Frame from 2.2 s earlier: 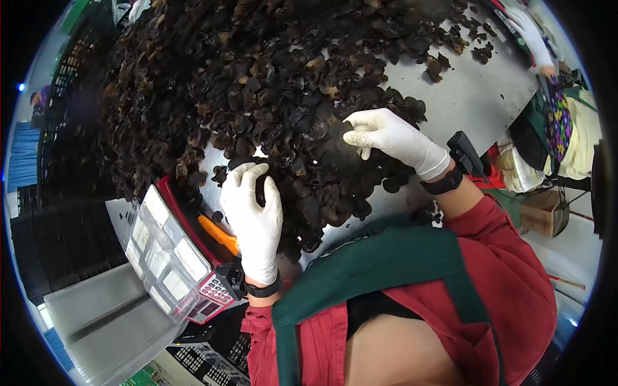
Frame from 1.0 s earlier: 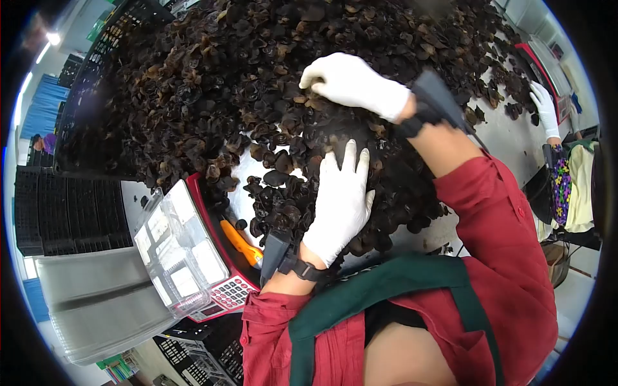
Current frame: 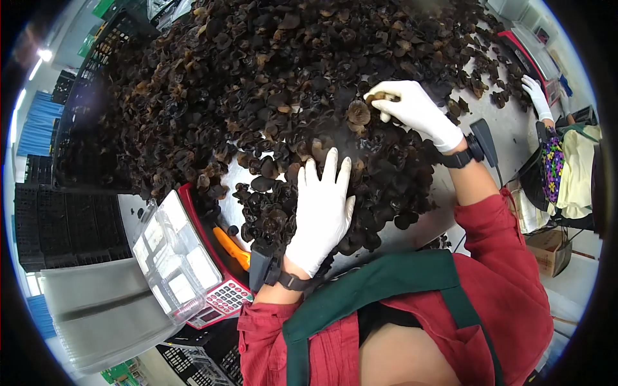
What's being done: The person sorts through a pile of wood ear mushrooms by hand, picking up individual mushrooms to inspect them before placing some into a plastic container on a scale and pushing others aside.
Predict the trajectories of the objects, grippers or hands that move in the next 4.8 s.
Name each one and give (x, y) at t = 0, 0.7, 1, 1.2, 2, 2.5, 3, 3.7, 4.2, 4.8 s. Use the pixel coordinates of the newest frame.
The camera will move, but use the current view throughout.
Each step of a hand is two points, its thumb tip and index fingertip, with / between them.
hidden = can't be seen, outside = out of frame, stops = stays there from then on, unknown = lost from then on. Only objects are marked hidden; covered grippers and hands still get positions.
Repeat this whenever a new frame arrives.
brown wood ear mushroom pieces: (377, 98) (360, 118) (392, 110) (433, 135) (425, 137) (442, 136) (416, 152) hidden hidden hidden
left hand: (348, 197)/(346, 158) (279, 173)/(272, 158) (324, 162)/(311, 150) (324, 163)/(324, 152) (367, 116)/(369, 106) (377, 97)/(374, 93) (409, 161)/(404, 141) (335, 153)/(330, 127) (330, 170)/(315, 134) (334, 201)/(326, 165)
right hand: (377, 105)/(370, 100) (363, 129)/(362, 122) (395, 117)/(395, 110) (435, 140)/(433, 136) (426, 146)/(423, 144) (447, 140)/(437, 134) (424, 136)/(403, 132) (476, 235)/(472, 228) (418, 126)/(406, 104) (382, 124)/(394, 114)

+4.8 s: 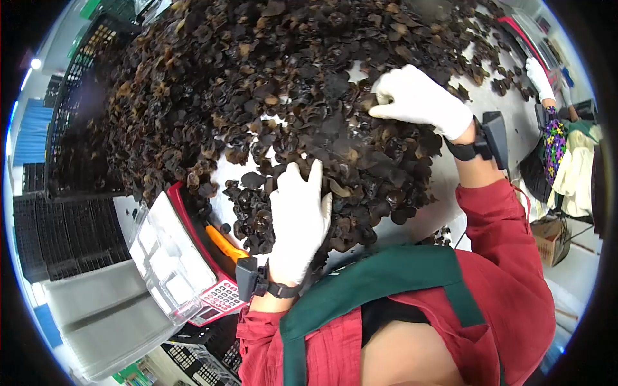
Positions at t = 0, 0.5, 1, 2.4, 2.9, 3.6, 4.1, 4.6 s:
small bunch of wood ear mushrooms: hidden hidden hidden (199, 165) (225, 144) hidden hidden hidden
dark wood ear mushroom pieces: hidden hidden hidden hidden hidden (292, 85) (371, 101) (370, 97)
left hand: (326, 197)/(316, 161) (323, 217)/(311, 186) (316, 204)/(298, 177) (194, 174)/(193, 154) (236, 138)/(233, 131) (279, 132)/(273, 132) (327, 173)/(319, 152) (311, 168)/(305, 161)
right hand: (376, 114)/(390, 104) (350, 122)/(332, 95) (280, 144)/(250, 131) (272, 128)/(264, 120) (314, 91)/(314, 91) (301, 93)/(287, 74) (382, 115)/(357, 88) (344, 112)/(335, 109)

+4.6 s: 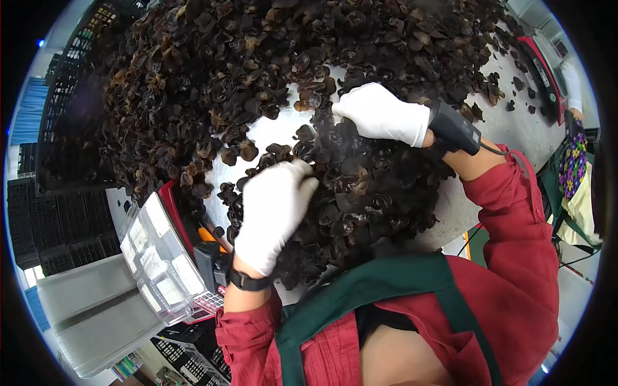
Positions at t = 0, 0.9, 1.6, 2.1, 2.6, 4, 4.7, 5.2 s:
dark wood ear mushroom pieces: (384, 109) (384, 99) hidden hidden hidden (486, 170) hidden hidden
left hand: (314, 183)/(308, 174) (287, 121)/(287, 121) (381, 111)/(372, 99) (320, 130)/(313, 130) (313, 98)/(318, 89) (415, 147)/(421, 133) (260, 119)/(247, 83) (271, 187)/(258, 151)
right hand: (352, 121)/(344, 117) (376, 110)/(370, 100) (398, 75)/(393, 54) (320, 77)/(327, 69) (369, 57)/(364, 61) (485, 181)/(482, 171) (473, 155)/(462, 133) (261, 93)/(245, 75)

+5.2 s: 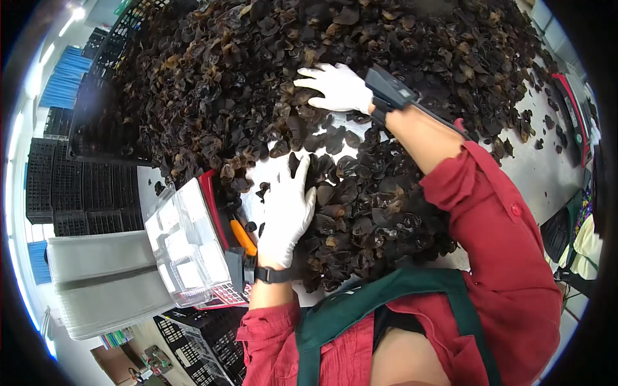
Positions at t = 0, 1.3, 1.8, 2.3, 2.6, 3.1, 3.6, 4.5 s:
light brown wood ear mushroom: hidden (240, 122) (286, 109) hidden hidden hidden hidden hidden
handful of wood ear mushrooms: hidden hidden (398, 110) (403, 100) (405, 94) (346, 88) (369, 100) hidden
left hand: (312, 192)/(305, 156) (226, 122)/(237, 114) (301, 108)/(300, 102) (313, 145)/(309, 144) (328, 155)/(319, 154) (357, 187)/(351, 177) (333, 119)/(327, 112) (316, 128)/(315, 123)
right hand: (313, 102)/(299, 82) (361, 129)/(356, 119) (399, 104)/(378, 99) (408, 91)/(385, 83) (401, 79)/(381, 79) (344, 96)/(336, 85) (362, 111)/(368, 112) (310, 61)/(308, 46)

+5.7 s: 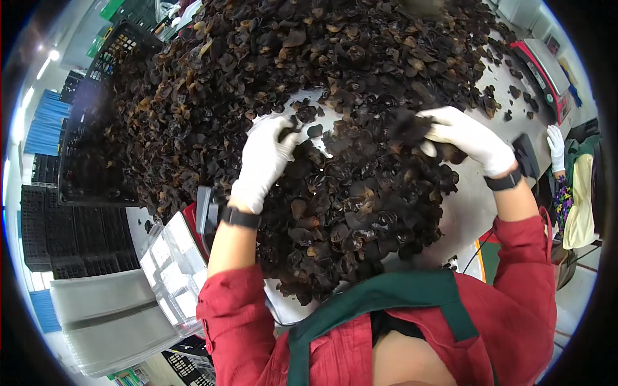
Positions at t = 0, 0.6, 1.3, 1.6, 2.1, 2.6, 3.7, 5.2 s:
bunch of wood ear mushrooms: hidden hidden hidden hidden hidden hidden (318, 89) (319, 110)
left hand: (295, 134)/(290, 122) (466, 252)/(479, 217) (287, 98)/(285, 90) (282, 86)/(278, 82) (303, 131)/(304, 123) (301, 152)/(303, 141) (257, 127)/(248, 126) (238, 118)/(241, 109)
right hand: (424, 132)/(417, 141) (522, 239)/(522, 223) (336, 98)/(328, 86) (350, 86)/(343, 92) (297, 97)/(293, 101) (264, 112)/(271, 101) (309, 100)/(308, 98) (307, 102)/(293, 101)

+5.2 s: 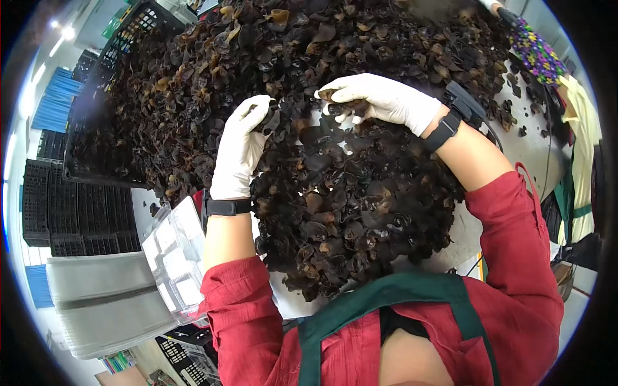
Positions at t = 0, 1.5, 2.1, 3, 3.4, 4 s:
bunch of wood ear mushrooms: (346, 105) (494, 271) hidden hidden hidden hidden
round gray-brown wood ear mushroom: hidden hidden hidden (253, 133) (270, 132) hidden
left hand: (263, 105)/(266, 96) (482, 288)/(500, 249) (318, 268)/(292, 240) (323, 267)/(301, 246) stops
right hand: (335, 96)/(320, 94) (513, 273)/(515, 251) (276, 131)/(258, 107) (257, 136)/(245, 132) (282, 142)/(237, 119) (292, 109)/(284, 123)

